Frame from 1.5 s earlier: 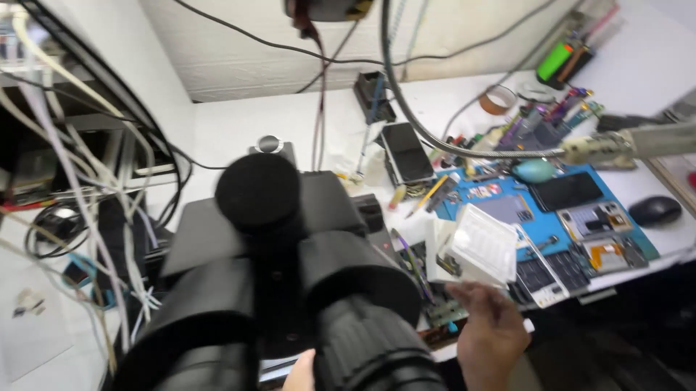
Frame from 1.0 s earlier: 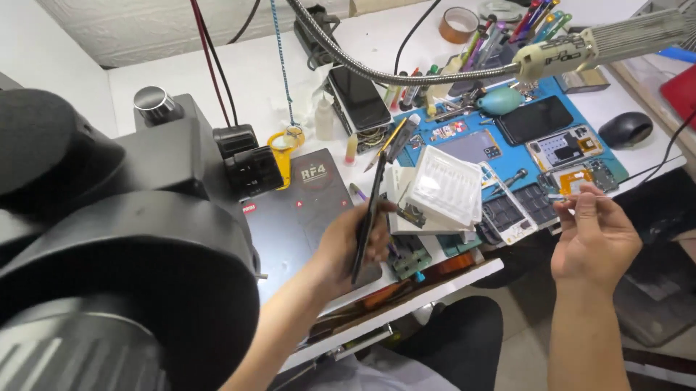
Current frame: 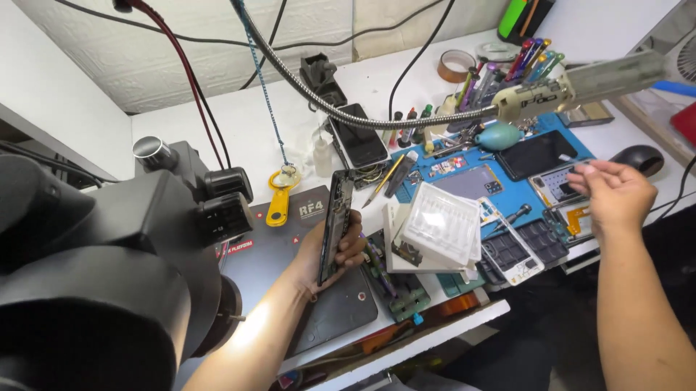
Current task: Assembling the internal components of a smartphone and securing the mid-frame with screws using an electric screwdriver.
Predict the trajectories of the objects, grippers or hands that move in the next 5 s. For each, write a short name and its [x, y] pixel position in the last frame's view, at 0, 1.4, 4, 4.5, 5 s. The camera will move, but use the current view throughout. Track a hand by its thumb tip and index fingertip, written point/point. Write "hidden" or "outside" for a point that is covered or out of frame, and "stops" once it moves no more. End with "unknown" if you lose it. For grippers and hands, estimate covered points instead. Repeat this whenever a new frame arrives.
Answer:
opened black smartphone: [336, 226] [313, 311] [398, 254] [408, 248] [413, 198]
white plastic tray: [442, 223] [437, 220] outside hidden hidden
white cardboard box: [411, 241] [409, 241] outside hidden hidden
small white flex strip: [572, 161] [544, 152] stops
left hand: [347, 212]/[358, 219] [296, 288]/[295, 317] [398, 244]/[412, 241] [412, 237]/[422, 240] [397, 177]/[455, 195]
right hand: [588, 163]/[592, 161] [453, 269]/[451, 180] [672, 186]/outside unknown

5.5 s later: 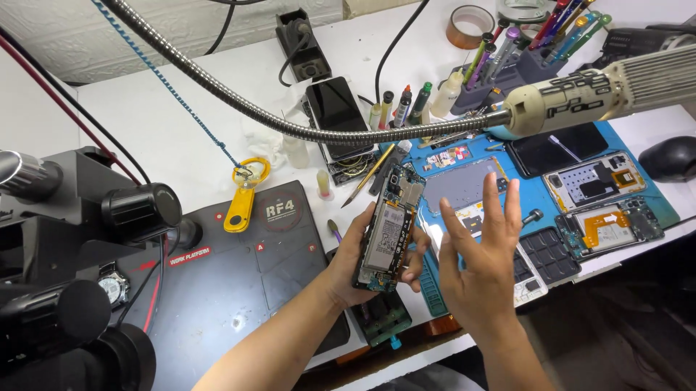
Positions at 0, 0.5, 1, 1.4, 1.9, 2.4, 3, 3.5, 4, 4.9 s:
opened black smartphone: [389, 229] [390, 224] [400, 213] [410, 224] [405, 232] [398, 237] [388, 232] [396, 215] [404, 212] [373, 245]
left hand: [375, 202]/[421, 227] [377, 202]/[425, 231] [399, 233]/[396, 171] [416, 255]/[405, 182] [405, 244]/[409, 181] [398, 232]/[413, 247] [384, 216]/[404, 245] [410, 227]/[389, 172] [394, 213]/[348, 154] [378, 207]/[371, 190]
right hand: [448, 232]/[438, 205] [433, 217]/[418, 173] [430, 229]/[427, 191] [420, 244]/[438, 209] [425, 233]/[439, 197] [426, 230]/[417, 182] [438, 221]/[406, 173] [441, 239]/[426, 204] [417, 236]/[411, 221] [394, 263]/[386, 248]

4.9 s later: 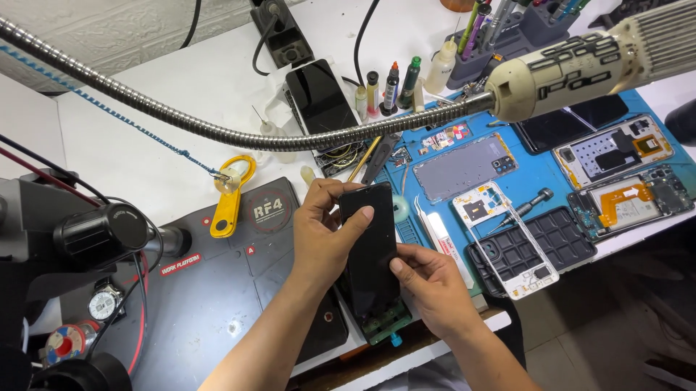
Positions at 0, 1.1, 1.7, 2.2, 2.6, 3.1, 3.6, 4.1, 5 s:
opened black smartphone: [370, 248] [509, 192] [514, 185] [525, 172] [530, 172] [456, 219] [369, 210] [387, 227] [399, 222]
white phone mid-frame: [505, 240] [505, 240] [505, 240] [505, 240] [505, 240] [505, 240] [505, 240] [478, 241] [398, 208]
left hand: [370, 208]/[363, 190] [539, 151]/[504, 161] [545, 158]/[537, 126] [550, 159]/[546, 119] [554, 159]/[550, 118] [474, 242]/[421, 175] [327, 188]/[401, 172] [332, 200]/[393, 192] [336, 196]/[390, 177]
right hand: [394, 264]/[387, 246] [500, 210]/[483, 198] [494, 205]/[483, 194] [502, 201]/[487, 188] [507, 200]/[490, 185] [490, 258]/[494, 238] [487, 289]/[534, 241] [484, 291]/[495, 287] [470, 228]/[462, 237]

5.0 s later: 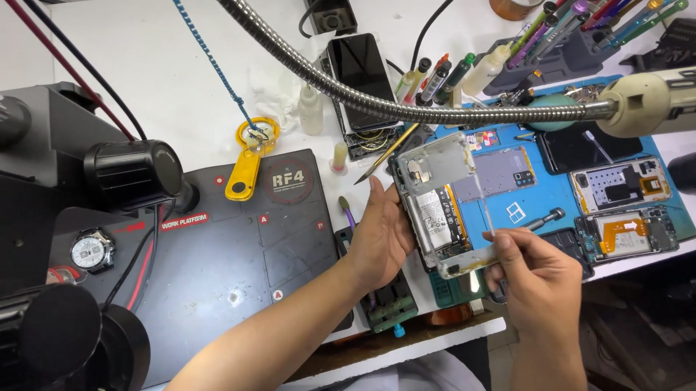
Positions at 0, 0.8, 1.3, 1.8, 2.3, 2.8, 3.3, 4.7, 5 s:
opened black smartphone: [431, 217] [434, 210] [429, 205] [428, 198] [462, 249] [473, 268] [467, 272] [441, 198] [429, 189]
white phone mid-frame: [448, 204] [436, 204] [429, 202] [428, 196] [461, 247] [472, 266] [466, 270] [440, 196] [428, 188]
left hand: [373, 180]/[425, 170] [380, 184]/[414, 173] [392, 184]/[418, 174] [388, 181]/[415, 170] [433, 202]/[463, 216] [452, 217]/[478, 240] [440, 203]/[462, 231] [412, 184]/[433, 189] [395, 178]/[418, 180]
right hand: [502, 235]/[490, 243] [481, 231]/[469, 234] [482, 233]/[475, 225] [437, 252]/[434, 238] [541, 213]/[495, 206] [518, 199]/[499, 224] [509, 200]/[494, 229] [501, 188]/[463, 196] [494, 225]/[452, 235]

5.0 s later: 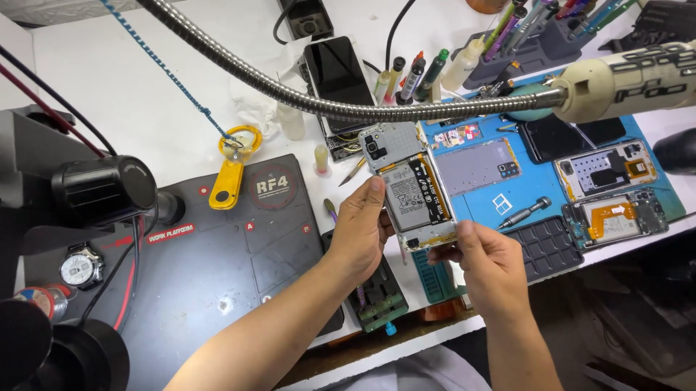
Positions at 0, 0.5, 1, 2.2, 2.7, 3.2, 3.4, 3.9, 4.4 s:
opened black smartphone: [409, 186] [385, 218] [376, 198] [382, 207] [380, 204] [409, 232] [428, 259] [416, 258] [408, 253]
white phone mid-frame: [409, 185] [385, 218] [376, 197] [382, 207] [380, 204] [409, 232] [428, 259] [416, 258] [408, 253]
white plastic tray: hidden hidden hidden hidden outside [656, 212] [591, 249] [515, 238] [506, 227]
left hand: [375, 177]/[398, 177] [375, 225]/[418, 171] [384, 203]/[383, 197] [374, 197]/[391, 183] [376, 193]/[392, 177] [398, 221]/[447, 194] [423, 264]/[483, 231] [412, 272]/[470, 227] [405, 260]/[463, 215]
right hand: [474, 217]/[435, 229] [433, 236]/[422, 271] [407, 241]/[424, 227] unknown

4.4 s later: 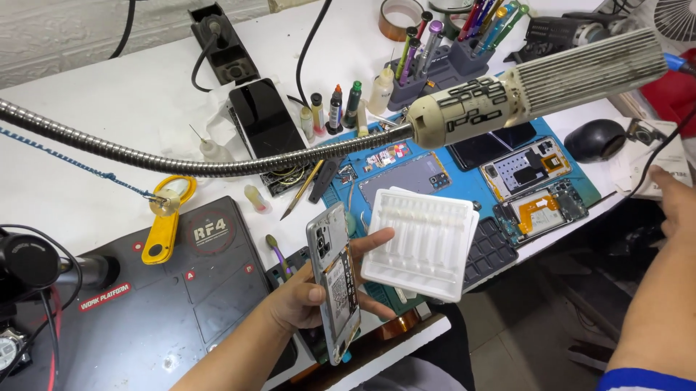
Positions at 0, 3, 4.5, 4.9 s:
opened black smartphone: [334, 282] [339, 274] [332, 249] [327, 231]
white phone mid-frame: [334, 282] [339, 274] [332, 249] [330, 231]
white cardboard box: [655, 161] [623, 173] [623, 173] hidden
left hand: [324, 293]/[388, 235] [329, 285]/[389, 229] [315, 243]/[377, 201] [327, 229]/[336, 219]
right hand: [654, 162]/[676, 164] [649, 179]/[647, 196] unknown

